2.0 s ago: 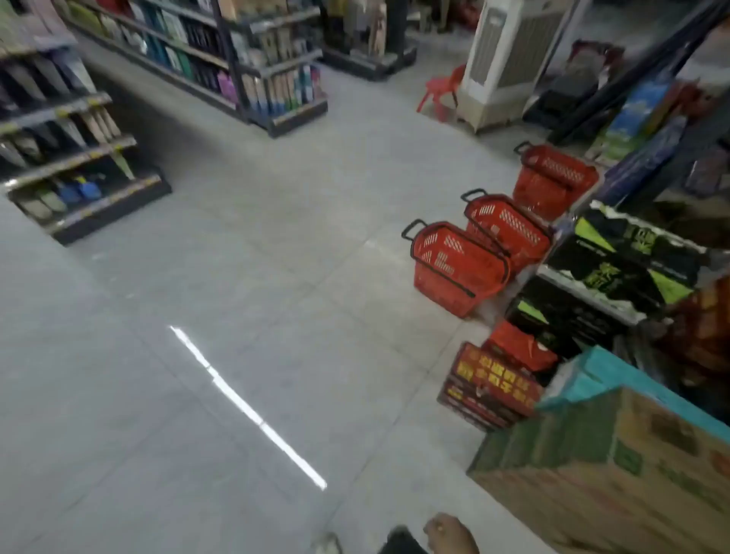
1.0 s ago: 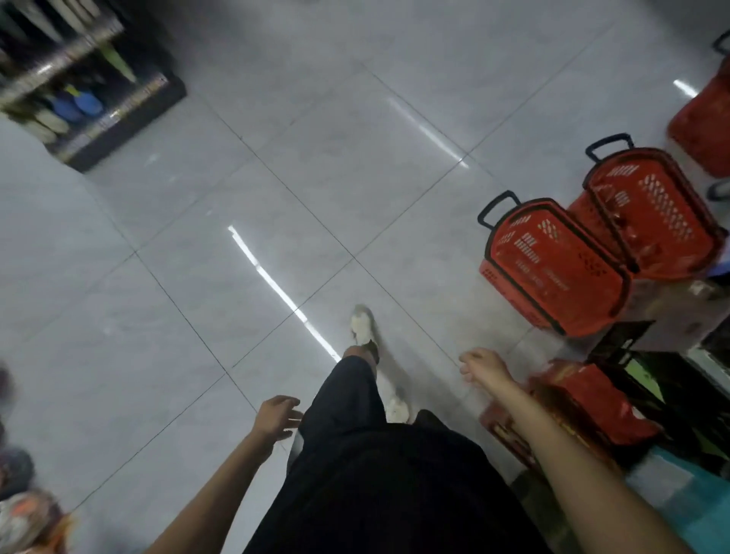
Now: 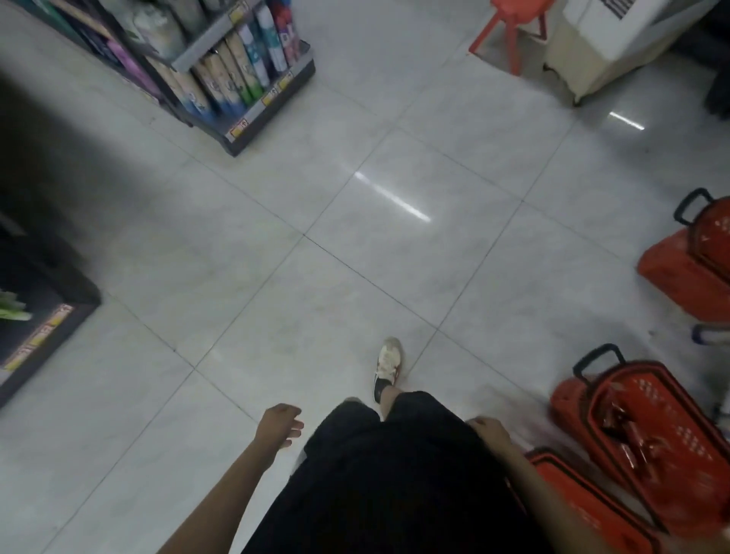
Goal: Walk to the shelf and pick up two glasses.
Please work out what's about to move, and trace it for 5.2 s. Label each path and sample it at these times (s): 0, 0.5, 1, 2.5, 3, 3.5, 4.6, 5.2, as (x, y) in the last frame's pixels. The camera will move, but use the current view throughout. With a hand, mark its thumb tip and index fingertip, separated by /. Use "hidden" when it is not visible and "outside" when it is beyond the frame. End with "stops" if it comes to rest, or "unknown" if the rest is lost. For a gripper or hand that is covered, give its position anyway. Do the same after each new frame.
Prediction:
left hand: (297, 415)/(300, 420) (308, 245)/(305, 243) (328, 30)/(334, 37) outside outside outside outside outside
right hand: (468, 429)/(466, 441) (430, 182)/(430, 188) (452, 84)/(450, 89) outside outside outside outside outside

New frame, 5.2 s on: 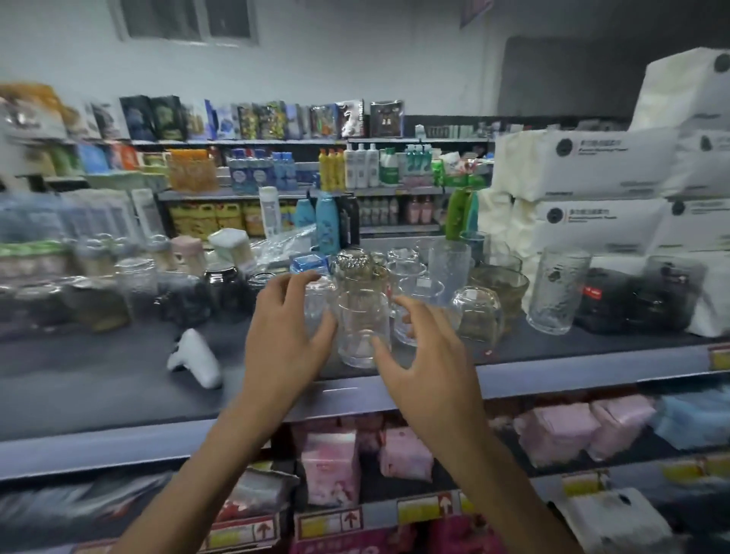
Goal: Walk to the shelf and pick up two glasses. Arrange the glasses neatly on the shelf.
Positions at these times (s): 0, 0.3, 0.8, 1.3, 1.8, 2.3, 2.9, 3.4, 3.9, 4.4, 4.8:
gold-rimmed clear glass mug: (321, 304) (321, 304) (318, 305) (184, 350) outside outside outside outside outside (3, 339) (12, 337)
iridescent clear glass tumbler: (363, 328) (363, 328) (364, 320) (287, 320) (95, 348) outside outside outside outside outside outside
left hand: (329, 311)/(319, 278) (333, 316)/(304, 266) (342, 316)/(300, 281) (208, 363)/(163, 319) outside outside outside outside outside outside outside
right hand: (374, 336)/(392, 295) (326, 343)/(388, 279) (335, 340)/(388, 305) (266, 333)/(295, 295) (69, 364)/(111, 321) outside outside outside outside outside outside

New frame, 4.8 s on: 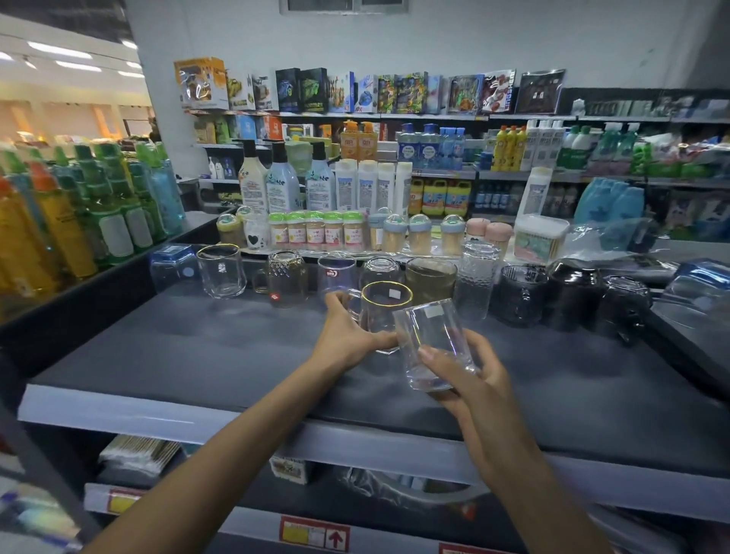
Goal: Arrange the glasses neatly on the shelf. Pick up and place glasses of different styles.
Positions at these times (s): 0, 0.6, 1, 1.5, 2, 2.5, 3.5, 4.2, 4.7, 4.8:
iridescent clear glass tumbler: (435, 344) (293, 317) (309, 304) (317, 307) (320, 302) stops
blue glass tumbler: (696, 292) (696, 292) (696, 292) (696, 292) (696, 292) (696, 292) hidden (594, 387) (145, 380) (105, 356)
amber textured glass mug: outside outside outside outside outside outside outside outside (307, 365) (252, 355)
left hand: (412, 340)/(352, 298) (284, 311)/(289, 289) (315, 304)/(298, 275) (325, 310)/(311, 284) (397, 372)/(395, 342) outside outside (702, 413)/(547, 343) (159, 381)/(113, 341) (105, 363)/(72, 312)
right hand: (419, 359)/(438, 331) (262, 325)/(300, 302) (297, 353)/(324, 320) (320, 364)/(335, 339) (425, 409)/(443, 377) outside outside outside (330, 367)/(281, 364) (257, 349)/(212, 346)

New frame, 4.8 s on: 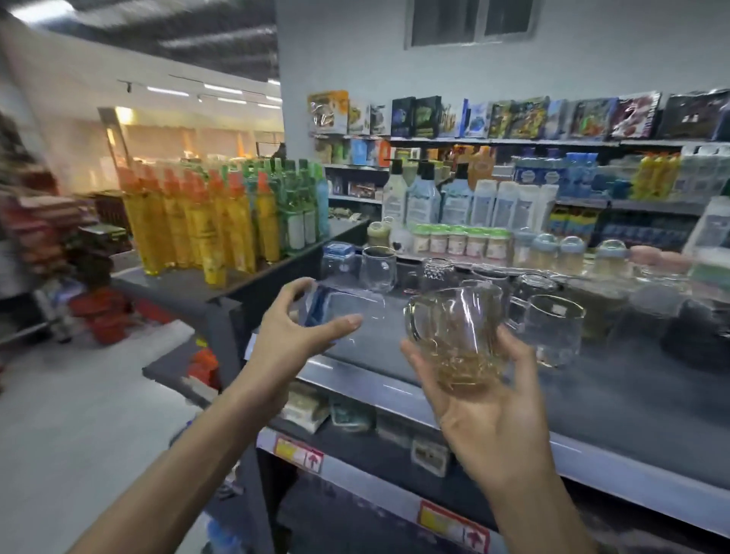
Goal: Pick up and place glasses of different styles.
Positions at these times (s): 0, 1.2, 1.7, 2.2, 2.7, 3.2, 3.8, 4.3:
blue glass tumbler: (344, 316) (326, 274) (320, 275) stops
amber textured glass mug: (462, 335) (382, 314) (379, 313) (411, 309) (419, 294) (410, 293) (406, 271) (426, 297)
left hand: (364, 318)/(323, 280) (337, 280)/(311, 262) (333, 277)/(298, 250) (406, 332)/(408, 277) (417, 317)/(413, 286) (413, 315)/(408, 283) (415, 272)/(407, 240) (439, 307)/(419, 268)
right hand: (487, 327)/(436, 320) (387, 303)/(378, 298) (387, 302)/(381, 299) (392, 298)/(446, 287) (399, 293)/(437, 269) (389, 288)/(427, 276) (422, 264)/(432, 276) (470, 328)/(472, 316)

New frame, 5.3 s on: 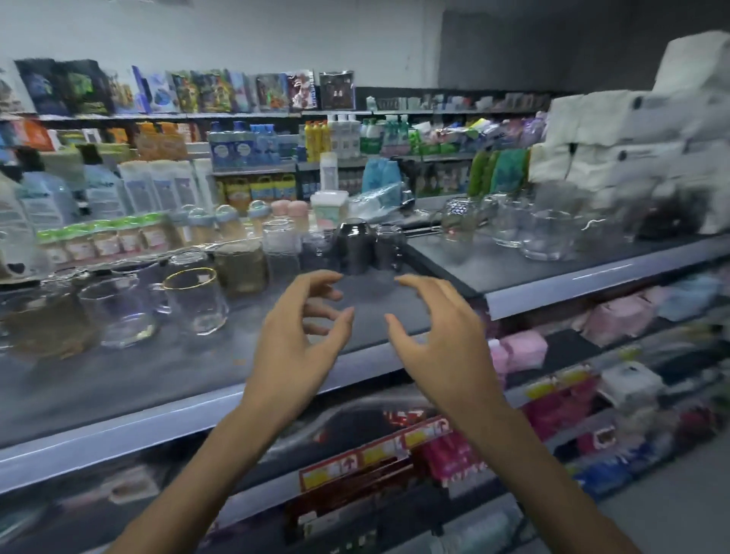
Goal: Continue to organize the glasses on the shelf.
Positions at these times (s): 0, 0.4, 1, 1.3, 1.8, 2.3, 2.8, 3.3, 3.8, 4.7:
amber textured glass mug: (459, 219) (459, 219) (460, 219) (460, 218) (415, 211) (141, 342) outside (23, 365) outside outside
iridescent clear glass mug: (547, 234) (547, 234) (547, 234) (538, 230) (492, 215) (292, 294) (123, 348) (148, 346) (110, 345) (93, 346)
left hand: (350, 311)/(343, 281) (490, 251)/(477, 208) (478, 229)/(452, 201) (478, 230)/(454, 203) (449, 229)/(411, 178) (214, 355)/(116, 292) (29, 378)/outside (53, 376)/outside (25, 351)/(19, 316) (61, 361)/(54, 334)
right hand: (390, 315)/(397, 279) (538, 262)/(558, 233) (520, 228)/(570, 224) (518, 232)/(561, 217) (471, 231)/(492, 192) (264, 325)/(284, 258) (67, 374)/(137, 297) (102, 366)/(153, 305) (54, 364)/(111, 304) (83, 359)/(125, 297)

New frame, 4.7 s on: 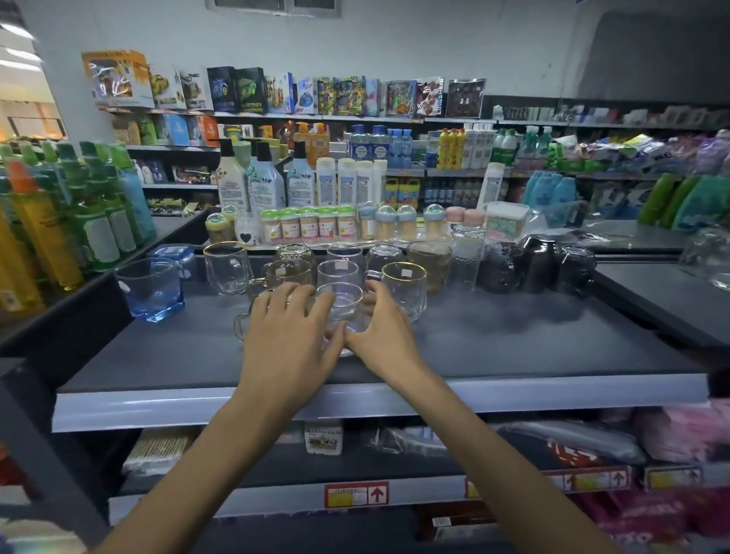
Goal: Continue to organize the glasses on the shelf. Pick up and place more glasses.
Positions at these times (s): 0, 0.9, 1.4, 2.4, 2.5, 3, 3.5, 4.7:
clear glass with dark label: outside outside outside (662, 279) (608, 294) (381, 342) (346, 338) (381, 337)
clear faceted glass mug: outside outside outside outside (719, 281) (505, 308) (477, 317) (496, 318)
left hand: (338, 326)/(326, 301) outside outside/(727, 245) (688, 300)/(646, 248) (632, 316)/(592, 261) (412, 364)/(362, 308) (379, 351)/(320, 310) (398, 344)/(350, 307)
right hand: (335, 327)/(364, 280) outside outside outside (704, 310)/(713, 264) (490, 339)/(501, 290) (468, 334)/(481, 292) (483, 342)/(495, 292)

